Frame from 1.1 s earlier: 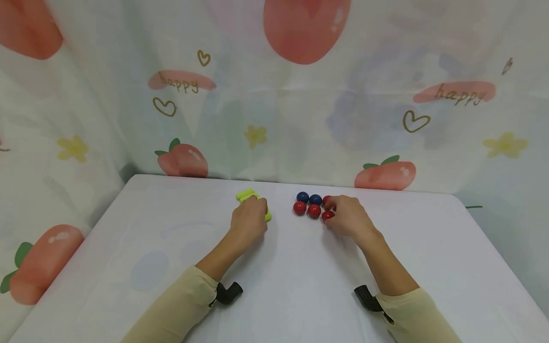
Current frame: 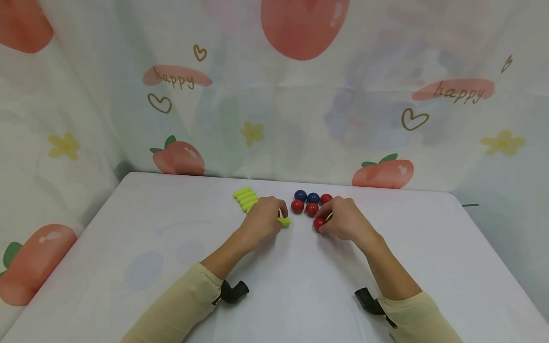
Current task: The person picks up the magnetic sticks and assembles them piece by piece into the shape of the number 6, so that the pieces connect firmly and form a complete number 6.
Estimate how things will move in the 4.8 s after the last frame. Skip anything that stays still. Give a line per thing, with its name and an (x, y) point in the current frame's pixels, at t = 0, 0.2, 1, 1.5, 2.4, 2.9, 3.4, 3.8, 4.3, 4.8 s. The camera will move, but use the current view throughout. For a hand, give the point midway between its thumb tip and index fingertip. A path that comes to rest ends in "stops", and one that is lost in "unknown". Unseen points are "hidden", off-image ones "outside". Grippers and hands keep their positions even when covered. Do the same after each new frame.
yellow-green magnetic stick: (283, 221) (285, 221) (293, 224) stops
red magnetic ball: (297, 206) (297, 206) (297, 206) (297, 206) (297, 206) (297, 206) (294, 208) (287, 209) (276, 215) (273, 221)
left hand: (294, 222) (295, 222) (304, 226) (305, 225) (304, 207) (309, 206) (306, 207) (300, 209) (290, 216) (288, 220)

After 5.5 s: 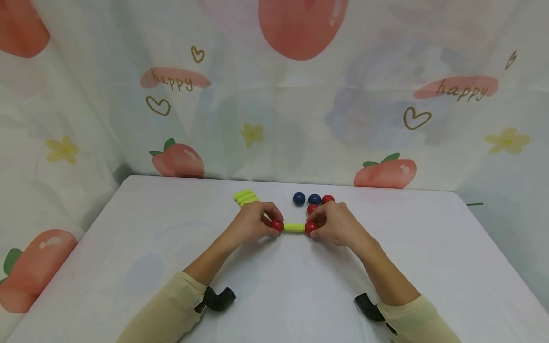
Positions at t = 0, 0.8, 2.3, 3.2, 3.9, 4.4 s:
yellow-green magnetic stick: hidden hidden (259, 210) (257, 219) (263, 243) (274, 249)
left hand: (291, 227) (289, 227) (271, 210) (270, 218) (277, 236) (286, 242)

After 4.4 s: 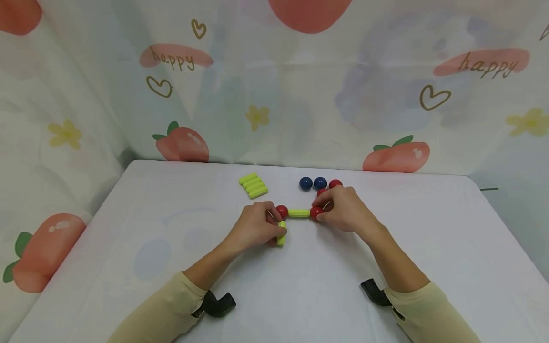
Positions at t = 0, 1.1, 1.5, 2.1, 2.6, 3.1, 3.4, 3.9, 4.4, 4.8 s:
left hand: (293, 227) (290, 222) (291, 223) (287, 210) (292, 211) stops
right hand: (325, 211) (324, 211) (324, 211) (324, 210) (325, 211) (324, 211) (324, 211) (331, 203) (335, 196) (335, 199)

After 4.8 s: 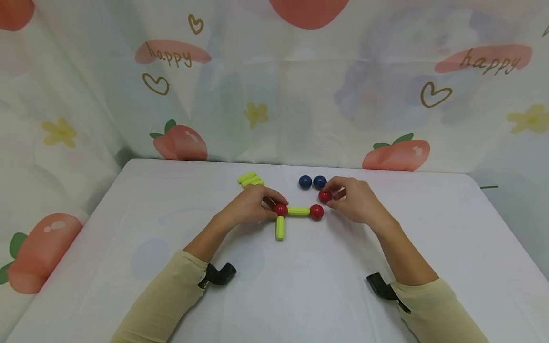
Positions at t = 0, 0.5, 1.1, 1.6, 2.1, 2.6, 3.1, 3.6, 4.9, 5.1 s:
red magnetic ball: (325, 196) (327, 200) (332, 205) (333, 219) (310, 240) (297, 246) (286, 247) (280, 245) stops
right hand: (335, 198) (338, 200) (340, 203) (338, 218) (319, 238) (307, 246) (295, 247) (291, 245) (313, 218) (320, 211)

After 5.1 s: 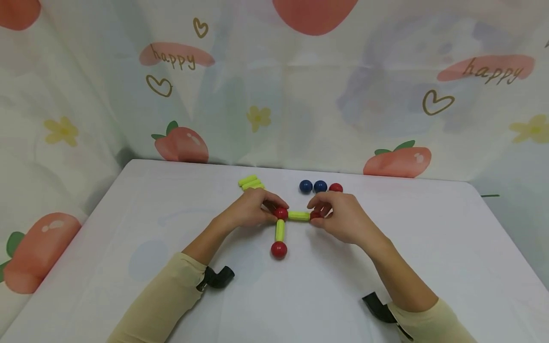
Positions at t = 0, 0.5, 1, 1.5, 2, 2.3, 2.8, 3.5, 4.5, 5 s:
left hand: (293, 214) (293, 215) (293, 215) (291, 214) (280, 199) (273, 193) (271, 193) (272, 194) (275, 196) (278, 200)

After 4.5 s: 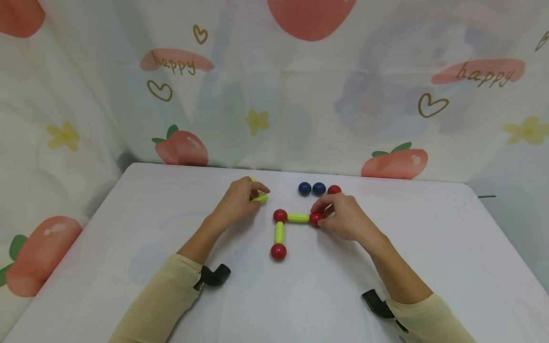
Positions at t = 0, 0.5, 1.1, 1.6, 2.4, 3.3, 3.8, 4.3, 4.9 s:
yellow-green magnetic stick: (260, 198) (263, 202) (262, 214) (265, 231) (271, 256) (278, 273) stops
left hand: (274, 198) (277, 202) (276, 214) (279, 228) (284, 250) (290, 268) stops

